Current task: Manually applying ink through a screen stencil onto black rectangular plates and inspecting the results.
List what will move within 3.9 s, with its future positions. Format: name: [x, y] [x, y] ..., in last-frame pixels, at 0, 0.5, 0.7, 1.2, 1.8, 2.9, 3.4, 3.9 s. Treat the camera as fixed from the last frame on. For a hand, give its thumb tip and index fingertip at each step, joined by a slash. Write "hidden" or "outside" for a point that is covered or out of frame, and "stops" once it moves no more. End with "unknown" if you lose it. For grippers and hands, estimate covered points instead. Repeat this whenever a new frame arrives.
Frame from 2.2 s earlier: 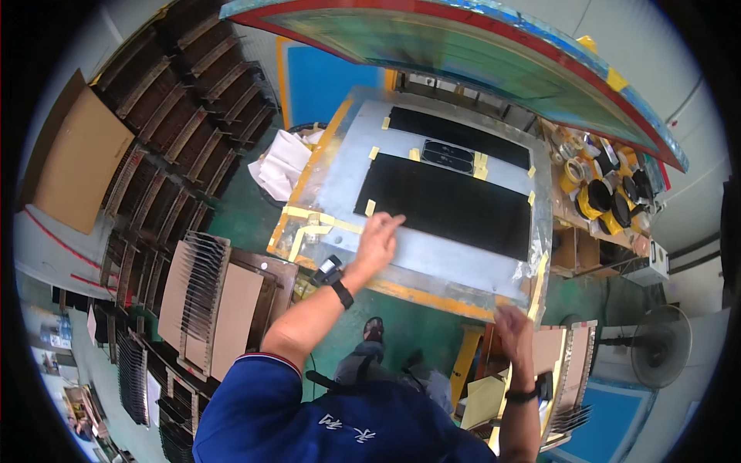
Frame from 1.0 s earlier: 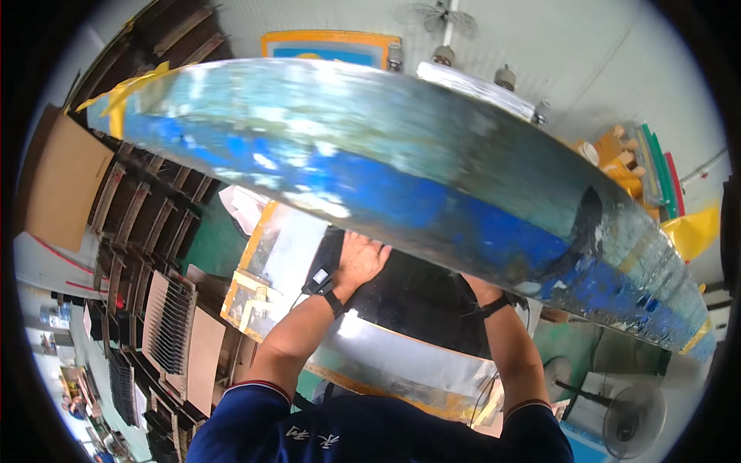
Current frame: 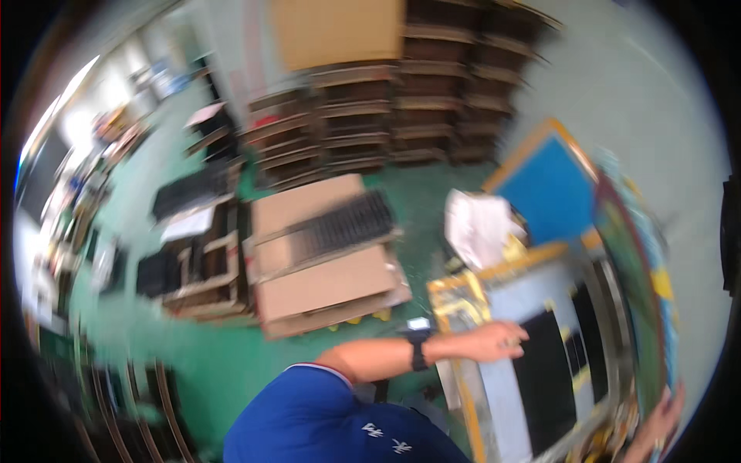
hinged printing screen with yellow tape: [608, 341] [569, 340] [559, 338] [551, 333] [551, 340] [555, 350] stops
metal-handled squeegee: [634, 317] [634, 317] [634, 317] [622, 316] [598, 337] [571, 372] [581, 365] [609, 340]
left hand: [516, 354]/[525, 336] [479, 335]/[476, 337] [466, 335]/[460, 339] [458, 342]/[457, 338] [465, 338]/[457, 340] [541, 334]/[548, 339] [554, 328]/[556, 331] [580, 310]/[581, 313]

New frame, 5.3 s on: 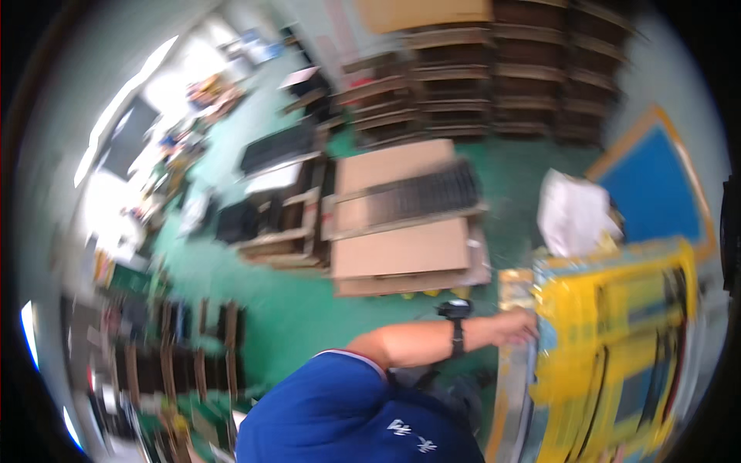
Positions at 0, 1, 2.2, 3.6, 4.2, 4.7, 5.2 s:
small black rectangular plate: hidden [629, 399] [628, 399] [473, 368] [457, 374] stops
left hand: [535, 329]/[538, 326] [618, 362]/[620, 354] [642, 359]/[638, 361] [421, 326]/[446, 312] [405, 333]/[427, 320] [396, 339]/[422, 321] [400, 330]/[421, 318]

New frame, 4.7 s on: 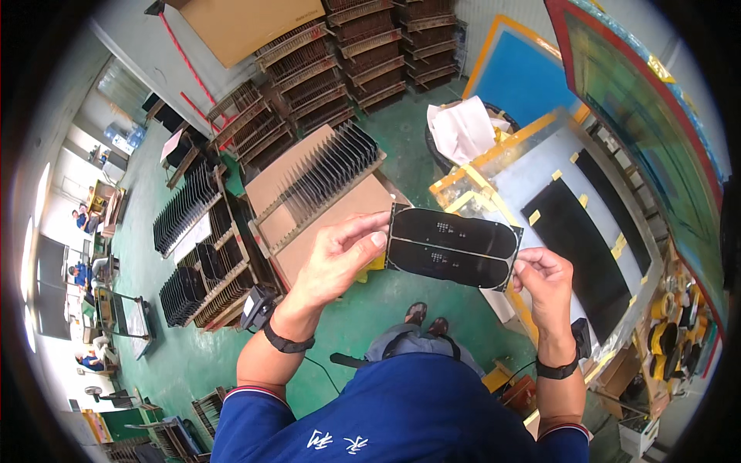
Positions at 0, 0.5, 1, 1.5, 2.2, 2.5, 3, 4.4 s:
small black rectangular plate: [453, 248] [450, 249] [450, 248] [449, 253] [352, 281] [297, 253] [286, 218] hidden
left hand: [384, 237]/[394, 218] [382, 232]/[391, 222] [384, 231]/[393, 221] [386, 236]/[390, 225] [310, 276]/[313, 262] [264, 256]/[262, 239] [268, 211]/[270, 196] [428, 335]/[437, 328]
right hand: [518, 262]/[515, 258] [513, 263]/[510, 259] [511, 262]/[508, 258] [509, 263]/[505, 260] [404, 283]/[404, 278] [332, 272]/[329, 258] [299, 262]/[303, 237] outside

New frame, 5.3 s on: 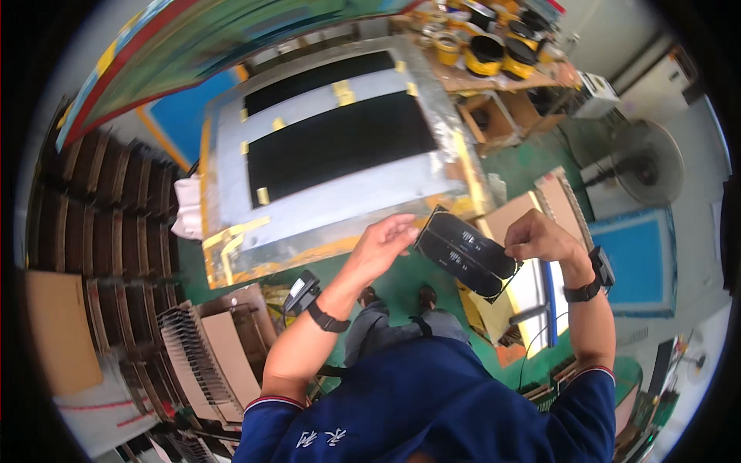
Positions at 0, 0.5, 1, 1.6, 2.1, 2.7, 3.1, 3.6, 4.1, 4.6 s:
small black rectangular plate: [465, 252] [332, 214] [320, 199] [320, 146] [317, 128] [313, 105] hidden hidden hidden hidden
left hand: [410, 235]/[412, 223] [298, 222]/[304, 219] [304, 184]/[308, 182] [297, 168]/[300, 165] [298, 143]/[300, 143] [273, 135]/[274, 122] [282, 140]/[285, 134] [285, 142]/[286, 135] [287, 143]/[287, 146] [287, 142]/[288, 127]
right hand: [513, 252]/[512, 252] [375, 209]/[372, 172] [326, 177]/[327, 153] [342, 134]/[339, 132] [345, 139]/[334, 99] [341, 112]/[336, 88] [340, 116]/[339, 102] [335, 106]/[336, 96] [339, 110]/[331, 86] [343, 114]/[338, 90]

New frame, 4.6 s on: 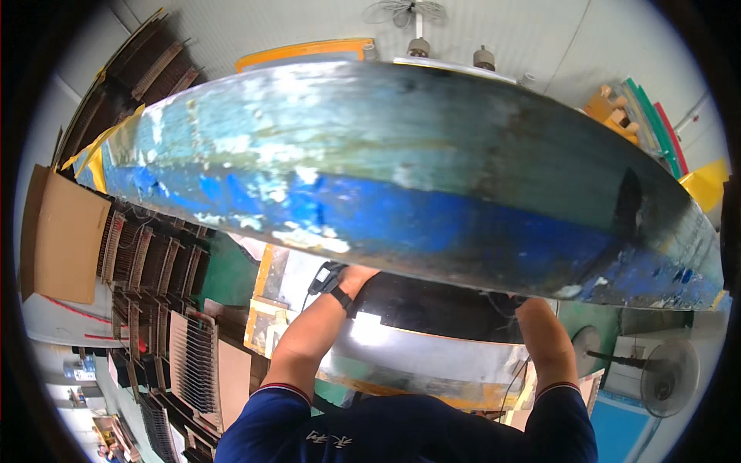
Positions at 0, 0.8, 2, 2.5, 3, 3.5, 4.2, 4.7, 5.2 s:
blue dust roller: hidden outside outside outside outside outside [443, 279] [446, 246] [453, 229]
left hand: [386, 241]/[396, 225] [355, 321]/[364, 302] outside outside/[541, 459] outside/[531, 459] outside [396, 250]/[401, 235] [405, 223]/[401, 227] [414, 217]/[420, 197]
right hand: [460, 246]/[470, 215] [462, 366]/[473, 351] outside outside outside outside outside [469, 450]/[462, 458] [476, 443]/[470, 448]

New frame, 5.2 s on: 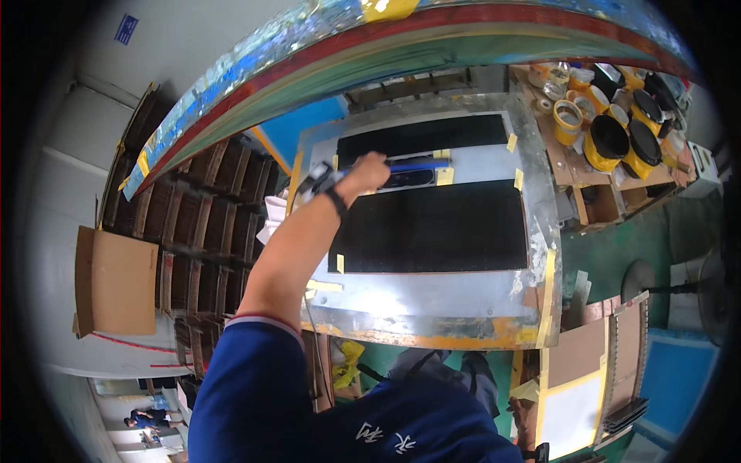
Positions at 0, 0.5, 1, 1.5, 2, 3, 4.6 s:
hinged printing screen with yellow tape: [388, 56] [388, 56] [388, 56] [388, 56] [388, 56] [388, 56] [325, 138]
blue dust roller: [402, 167] [394, 160] [386, 190] [454, 306] [582, 453] [556, 414] hidden
left hand: [381, 172]/[387, 157] [385, 172]/[388, 165] [391, 213]/[388, 202] [453, 347]/[468, 313] [540, 435]/[562, 428] [371, 222]/[367, 204] [310, 284]/[300, 264]
right hand: [514, 399]/[511, 407] [519, 389]/[515, 399] [513, 384]/[514, 386] [498, 372]/[511, 357] [488, 461]/outside [495, 310]/[501, 298] [358, 195]/[378, 129]

